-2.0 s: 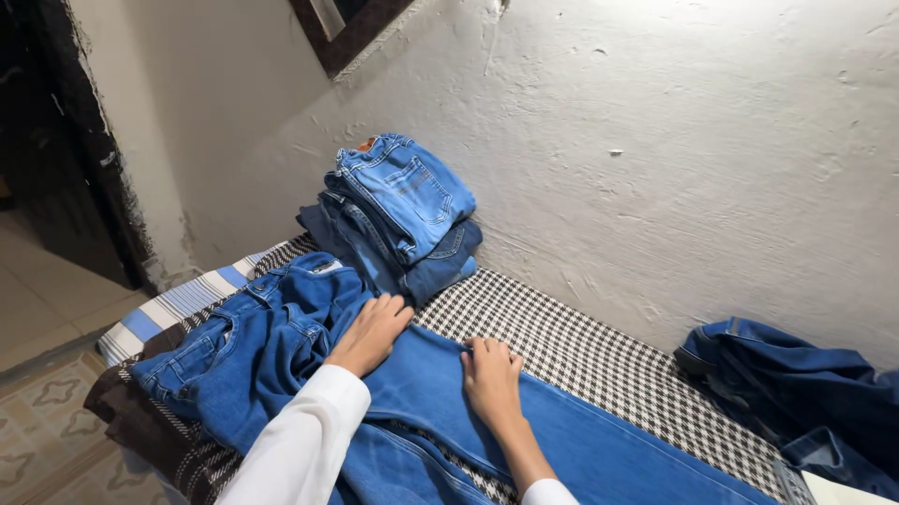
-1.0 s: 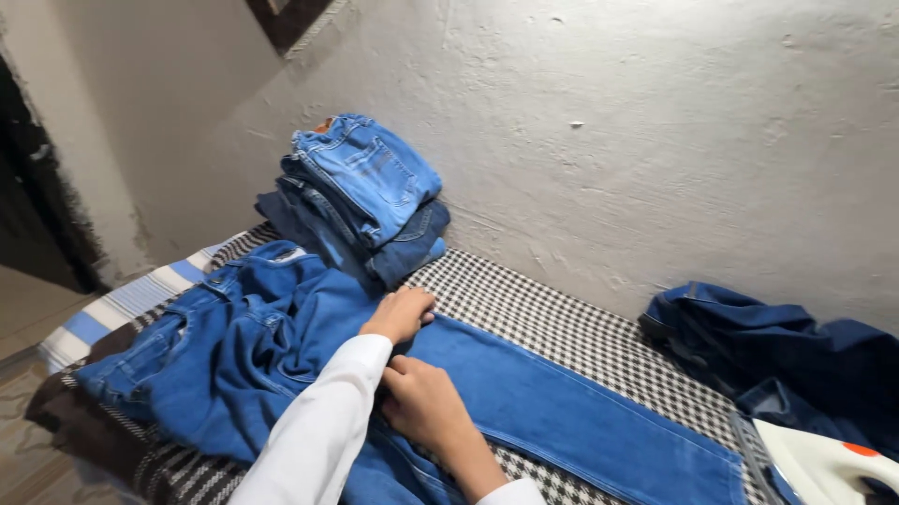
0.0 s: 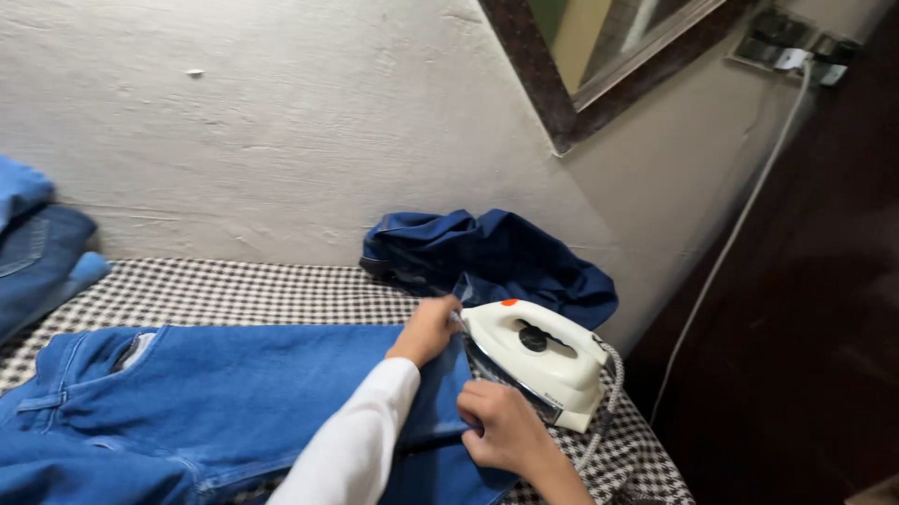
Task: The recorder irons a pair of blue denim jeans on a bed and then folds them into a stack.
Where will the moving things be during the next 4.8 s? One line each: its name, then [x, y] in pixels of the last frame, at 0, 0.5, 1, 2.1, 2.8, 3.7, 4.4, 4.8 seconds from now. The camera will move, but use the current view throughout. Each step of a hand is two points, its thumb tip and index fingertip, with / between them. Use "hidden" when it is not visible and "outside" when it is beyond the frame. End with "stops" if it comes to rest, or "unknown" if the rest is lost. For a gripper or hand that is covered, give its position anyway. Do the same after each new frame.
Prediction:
blue denim jeans: [274, 400] [289, 410] [216, 414] [250, 418] [237, 382] [311, 368] [218, 397] [204, 420]
white electric iron: [534, 358] [534, 358] [534, 358] [534, 358] [534, 358] [523, 343] [447, 354] [419, 322]
left hand: [460, 326]/[459, 309] [303, 326]/[311, 319] [123, 348]/[62, 334] [228, 342]/[231, 317] [378, 353]/[376, 319] [503, 313]/[502, 276] [347, 333]/[336, 306] [338, 337]/[330, 312]
right hand: [472, 432]/[478, 420] [383, 370]/[379, 366] [281, 335]/[276, 318] [350, 371]/[366, 334] [425, 363]/[444, 330] [537, 318]/[553, 310] [465, 327]/[474, 316] [429, 295]/[436, 282]

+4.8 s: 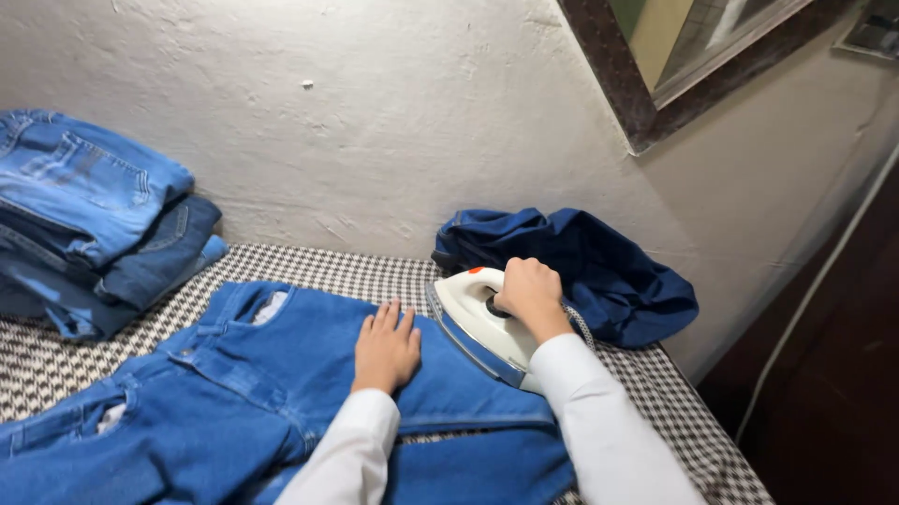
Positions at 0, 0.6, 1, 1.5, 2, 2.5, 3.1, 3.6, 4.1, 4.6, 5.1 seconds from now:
blue denim jeans: [302, 393] [285, 402] [256, 389] [242, 402] [284, 423] [256, 426] [224, 441] [238, 433] [211, 445] [203, 418] [197, 433]
white electric iron: [492, 323] [483, 358] [456, 335] [442, 338] [441, 366] [317, 329] [294, 346] [298, 330] [313, 367] [262, 300] [299, 355]
left hand: [416, 330]/[408, 306] [396, 331]/[390, 306] [371, 328]/[370, 305] [358, 333]/[359, 310] [317, 344]/[317, 315] [237, 332]/[225, 299] [160, 363]/[155, 331] [153, 355]/[140, 330] [153, 356]/[146, 327] [150, 352]/[152, 321] [161, 352]/[163, 322]
right hand: [508, 295]/[515, 284] [501, 330]/[513, 318] [464, 305]/[475, 292] [460, 306]/[467, 295] [452, 343]/[456, 326] [317, 296]/[330, 282] [300, 309]/[304, 298] [290, 296]/[308, 279] [303, 327]/[318, 312] [244, 268]/[261, 254] [288, 321]/[304, 307]

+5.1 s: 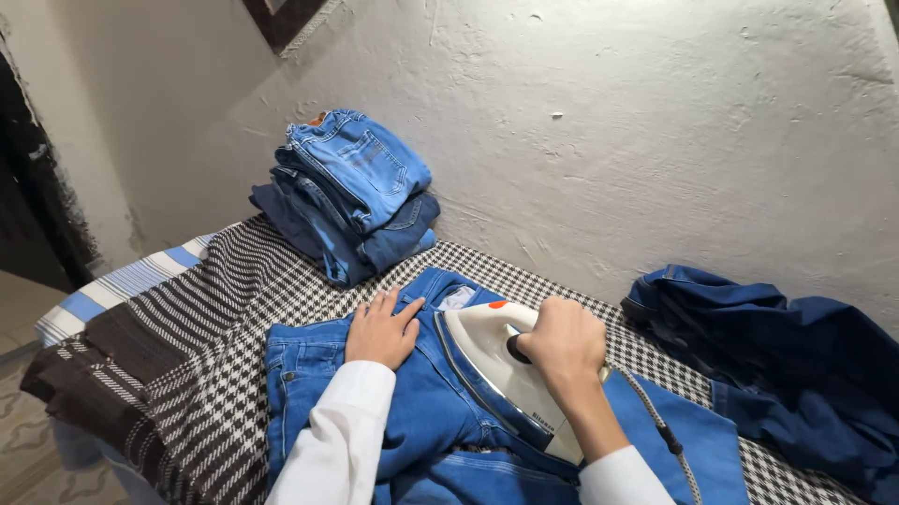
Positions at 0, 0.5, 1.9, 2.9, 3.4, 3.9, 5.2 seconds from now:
blue denim jeans: [438, 407] [455, 399] [471, 419] [461, 426] [474, 409] [504, 382] [618, 398]
white electric iron: [506, 368] [491, 313] [550, 375] [539, 377] [559, 340] [803, 477] outside
left hand: [417, 324]/[421, 300] [417, 326]/[418, 298] [446, 331]/[446, 306] [443, 323]/[448, 304] [450, 326]/[448, 299] [660, 372]/[650, 339] [844, 490]/[821, 425]
right hand: [533, 340]/[547, 331] [509, 292]/[523, 281] [575, 358]/[583, 347] [568, 354]/[577, 341] [581, 319]/[589, 307] [826, 449]/[816, 423] outside

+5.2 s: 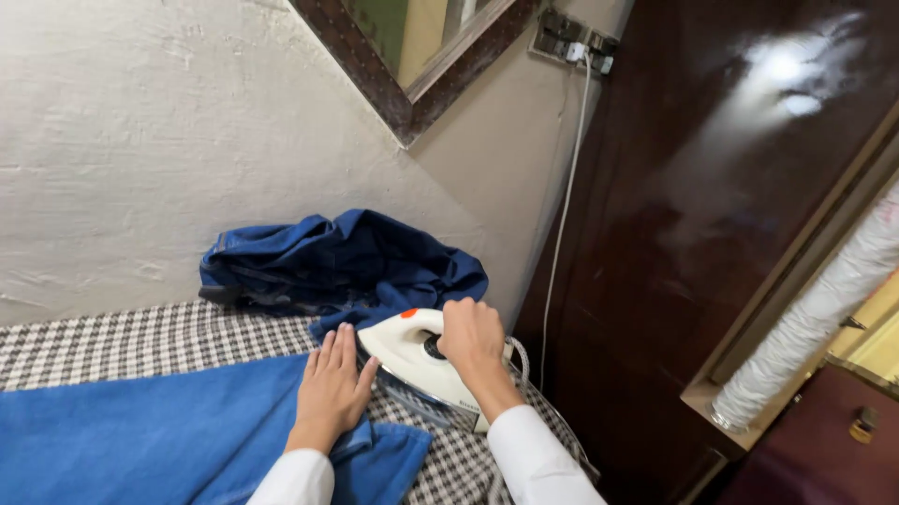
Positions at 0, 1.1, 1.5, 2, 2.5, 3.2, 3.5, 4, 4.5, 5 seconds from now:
blue denim jeans: [169, 442] outside outside outside outside outside outside outside outside outside
white electric iron: [428, 365] [314, 384] stops
left hand: [376, 364]/[352, 327] outside outside outside unknown
right hand: [451, 334]/[455, 325] outside outside outside outside outside [9, 498]/[1, 464] [301, 433]/[296, 401] [310, 408]/[314, 389] outside

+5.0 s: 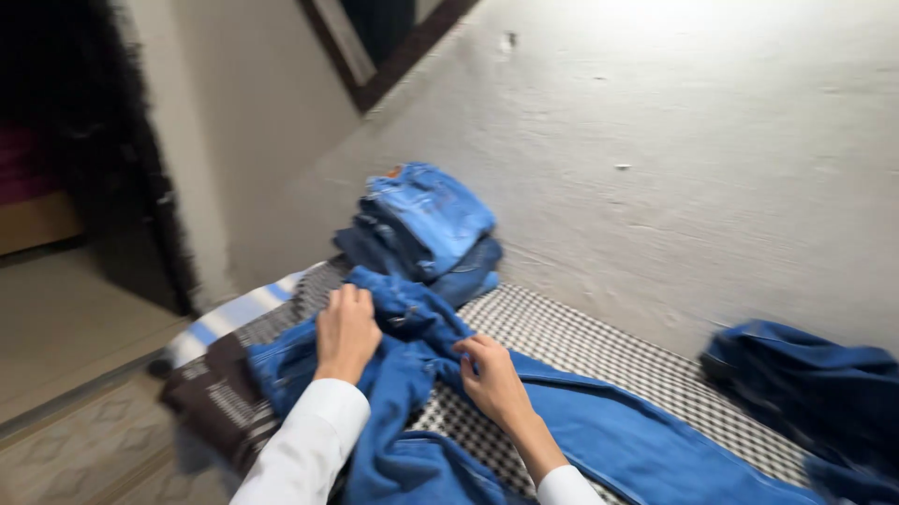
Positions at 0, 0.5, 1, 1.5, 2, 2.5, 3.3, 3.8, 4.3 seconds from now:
blue denim jeans: [442, 368] [421, 382] [407, 370] [392, 372] [444, 362] [438, 371] [469, 377] [483, 360] [515, 372]
left hand: [367, 314]/[364, 302] [332, 335]/[300, 318] [271, 329]/[251, 319] [310, 295]/[314, 303] [335, 272]/[319, 262] [347, 310]/[326, 280] [351, 335]/[339, 311] [363, 318]/[361, 311] [626, 415]/[649, 402]
right hand: [465, 366]/[455, 352] [396, 329]/[395, 314] [315, 415]/[316, 386] [392, 342]/[396, 330] [371, 391]/[381, 377] [446, 330]/[443, 319] [526, 388]/[532, 378] [543, 357]/[545, 344] [727, 475]/[733, 449]

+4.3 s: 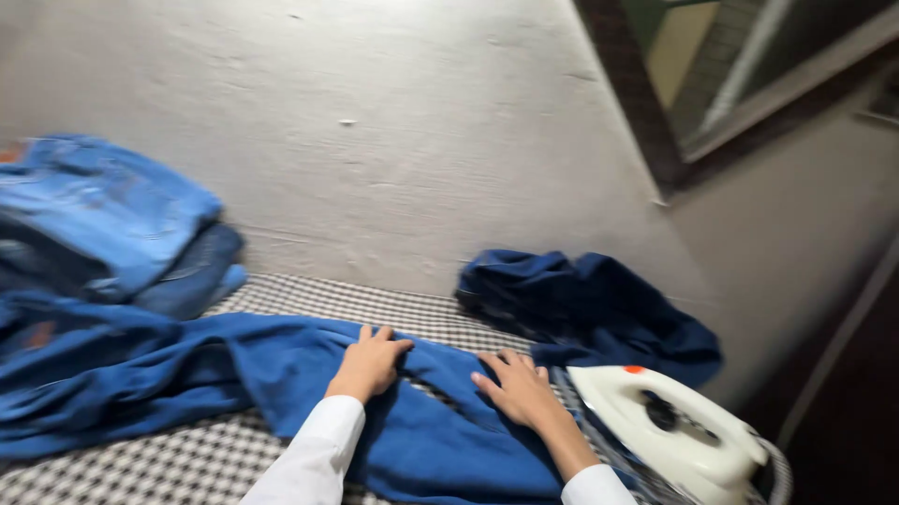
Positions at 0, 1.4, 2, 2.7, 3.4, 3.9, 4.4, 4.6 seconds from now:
blue denim jeans: [274, 372] [300, 380] [299, 348] [204, 387] [219, 443] [288, 421] [305, 420] [306, 417]
left hand: [397, 366]/[414, 345] [283, 350]/[293, 322] [296, 343]/[296, 313] [107, 419]/[151, 392] [195, 414]/[211, 399] [496, 403]/[483, 395] [467, 348]/[456, 350] [499, 379]/[484, 371]
right hand: [473, 382]/[477, 358] [411, 372]/[420, 361] [317, 373]/[312, 355] [258, 402]/[247, 386] [255, 418]/[249, 414] [511, 394]/[512, 388] [521, 398]/[541, 359] [545, 394]/[567, 361]

